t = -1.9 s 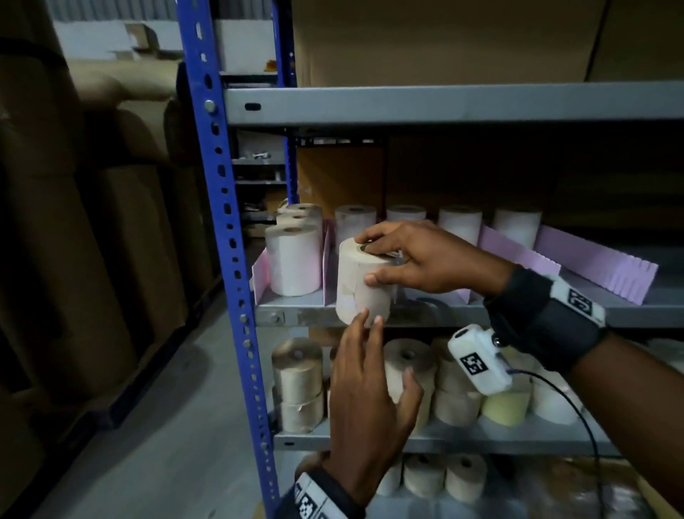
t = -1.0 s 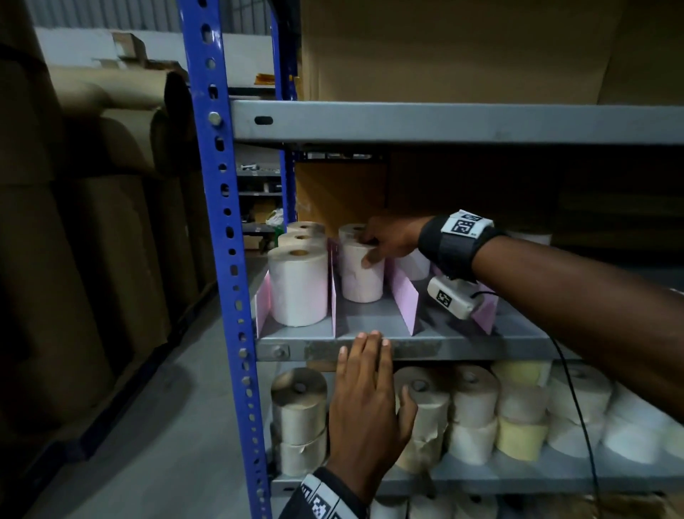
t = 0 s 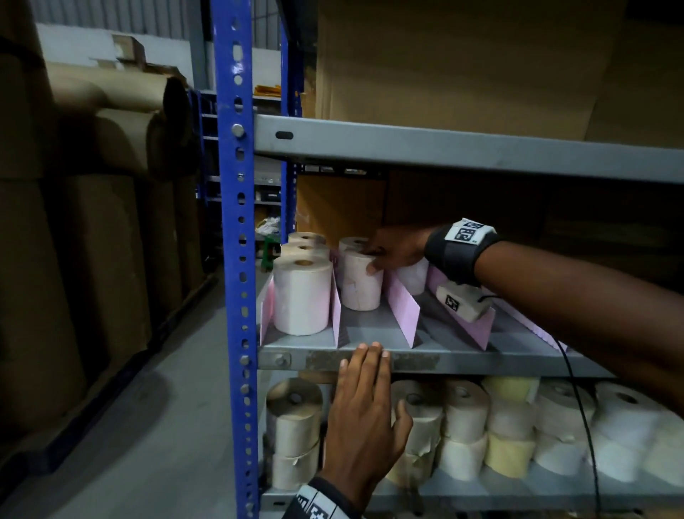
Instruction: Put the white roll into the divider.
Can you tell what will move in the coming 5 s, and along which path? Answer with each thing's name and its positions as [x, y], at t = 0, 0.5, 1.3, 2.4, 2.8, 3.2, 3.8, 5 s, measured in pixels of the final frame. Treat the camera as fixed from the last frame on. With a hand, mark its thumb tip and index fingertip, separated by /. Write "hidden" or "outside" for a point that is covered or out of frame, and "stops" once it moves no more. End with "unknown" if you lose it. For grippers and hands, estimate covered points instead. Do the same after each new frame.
white label roll: hidden outside outside outside outside outside outside [514, 387]
left hand: [402, 412]/[384, 364] [425, 419]/[413, 373] outside outside outside outside outside [575, 490]/[491, 416]
right hand: [370, 266]/[377, 266] [457, 347]/[451, 312] outside outside outside outside outside [546, 399]/[508, 351]

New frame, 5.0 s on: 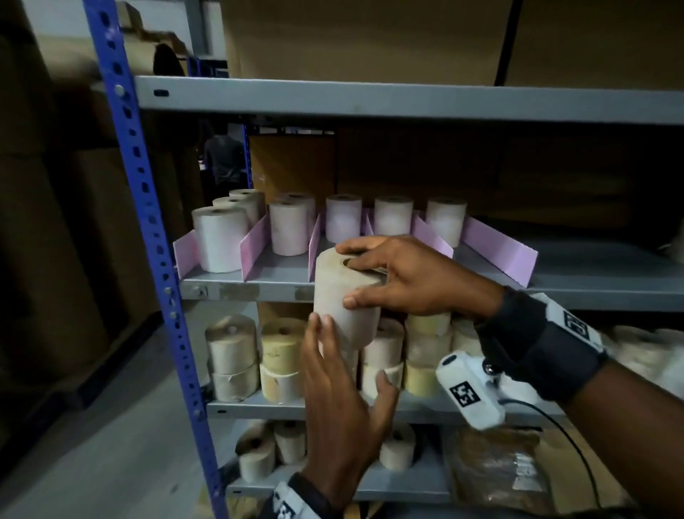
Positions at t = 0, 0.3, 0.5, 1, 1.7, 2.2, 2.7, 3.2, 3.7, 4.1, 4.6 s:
white label roll: [347, 299] [343, 270] [343, 259] [342, 240] [342, 229] stops
left hand: [380, 373]/[327, 320] [391, 373]/[353, 315] [390, 351]/[354, 299] [377, 320]/[349, 282] [382, 322]/[351, 283] [374, 332]/[349, 279] [419, 361]/[394, 308] outside/[661, 364] outside outside outside
right hand: [345, 300]/[340, 269] [341, 263]/[338, 242] [340, 253]/[342, 243] [337, 232]/[343, 223] [340, 223]/[355, 215] [350, 215]/[351, 205] [475, 296]/[471, 269] outside outside outside outside

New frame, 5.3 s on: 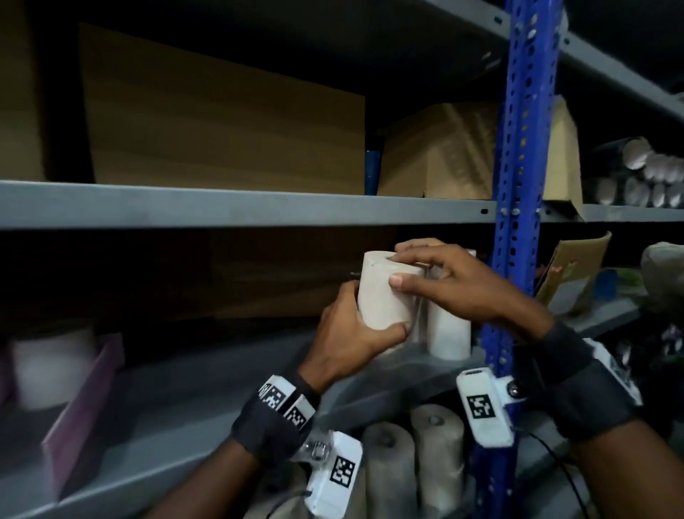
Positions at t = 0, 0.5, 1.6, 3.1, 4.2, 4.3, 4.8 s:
cream label roll: [388, 294] outside hidden outside outside stops
left hand: [409, 328]/[375, 289] outside/[295, 463] unknown
right hand: [391, 281]/[385, 260] outside/[314, 495] unknown

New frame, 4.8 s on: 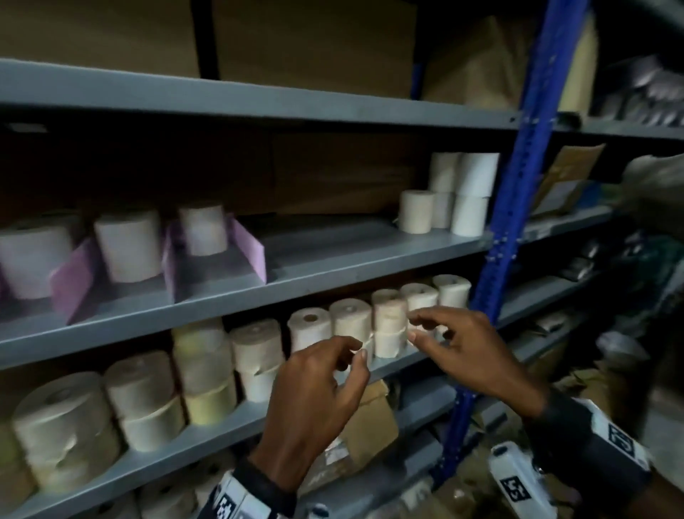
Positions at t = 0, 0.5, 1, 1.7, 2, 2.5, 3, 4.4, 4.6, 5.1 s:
cream label roll: [417, 212] [417, 212] [417, 212] [414, 212] [426, 205] [445, 210] [402, 265] [213, 268] [208, 258] [205, 243]
left hand: [365, 354]/[365, 349] [458, 250]/[452, 250] [415, 210]/[408, 218] [410, 225]/[406, 225] [428, 221]/[426, 215] [453, 227]/[442, 196] [412, 285]/[375, 243] [275, 360]/[233, 312] [264, 340]/[222, 293] [253, 334]/[226, 294]
right hand: [411, 334]/[406, 317] [494, 266]/[494, 255] [440, 203]/[443, 195] [413, 205]/[415, 194] [429, 201]/[425, 190] [461, 194]/[441, 183] [438, 252]/[392, 227] [205, 259]/[204, 241] [199, 249]/[208, 242] [201, 237]/[205, 219]

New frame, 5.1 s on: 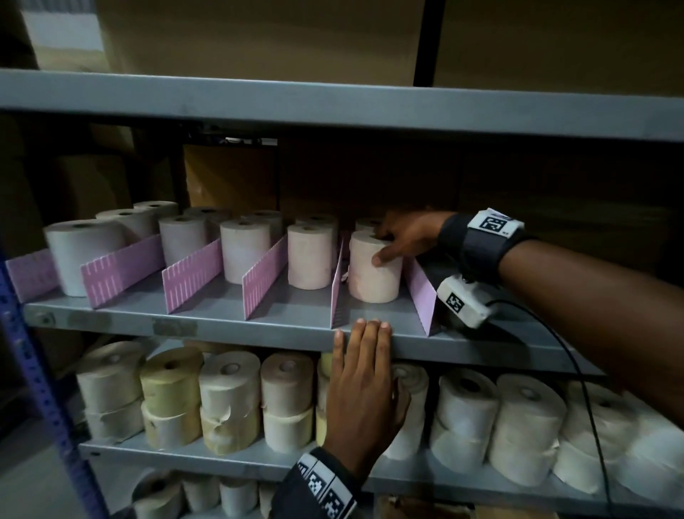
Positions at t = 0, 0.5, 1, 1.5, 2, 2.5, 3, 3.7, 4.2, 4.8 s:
left hand: [401, 392]/[382, 333] [399, 394]/[382, 334] [408, 403]/[391, 333] [421, 385]/[415, 319] [554, 461]/[536, 369] outside outside outside outside outside
right hand: [372, 261]/[380, 241] [376, 256]/[387, 247] [380, 255]/[388, 249] [491, 287]/[481, 270] outside outside outside outside outside outside

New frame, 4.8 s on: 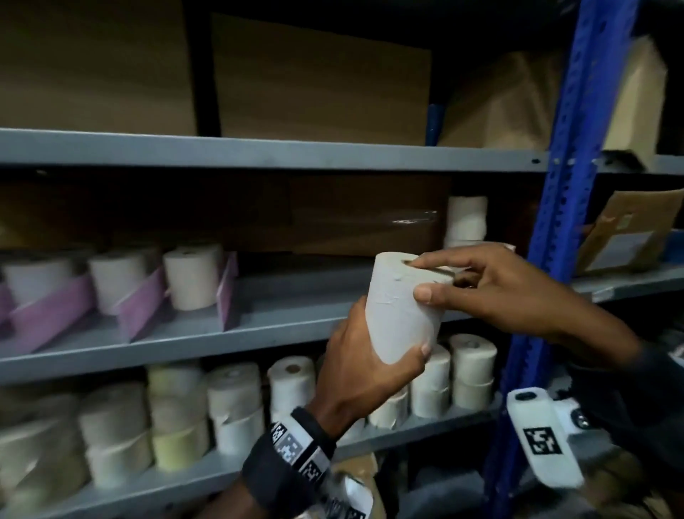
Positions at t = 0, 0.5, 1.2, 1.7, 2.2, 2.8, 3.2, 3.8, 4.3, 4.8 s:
bright white label roll: [404, 307] [146, 440] outside outside outside outside outside outside outside hidden
left hand: [430, 348]/[391, 300] [182, 484]/[160, 404] outside outside outside outside outside outside outside [280, 486]/[294, 402]
right hand: [422, 295]/[405, 265] [100, 452]/[127, 393] outside outside outside outside outside outside outside outside/[374, 471]

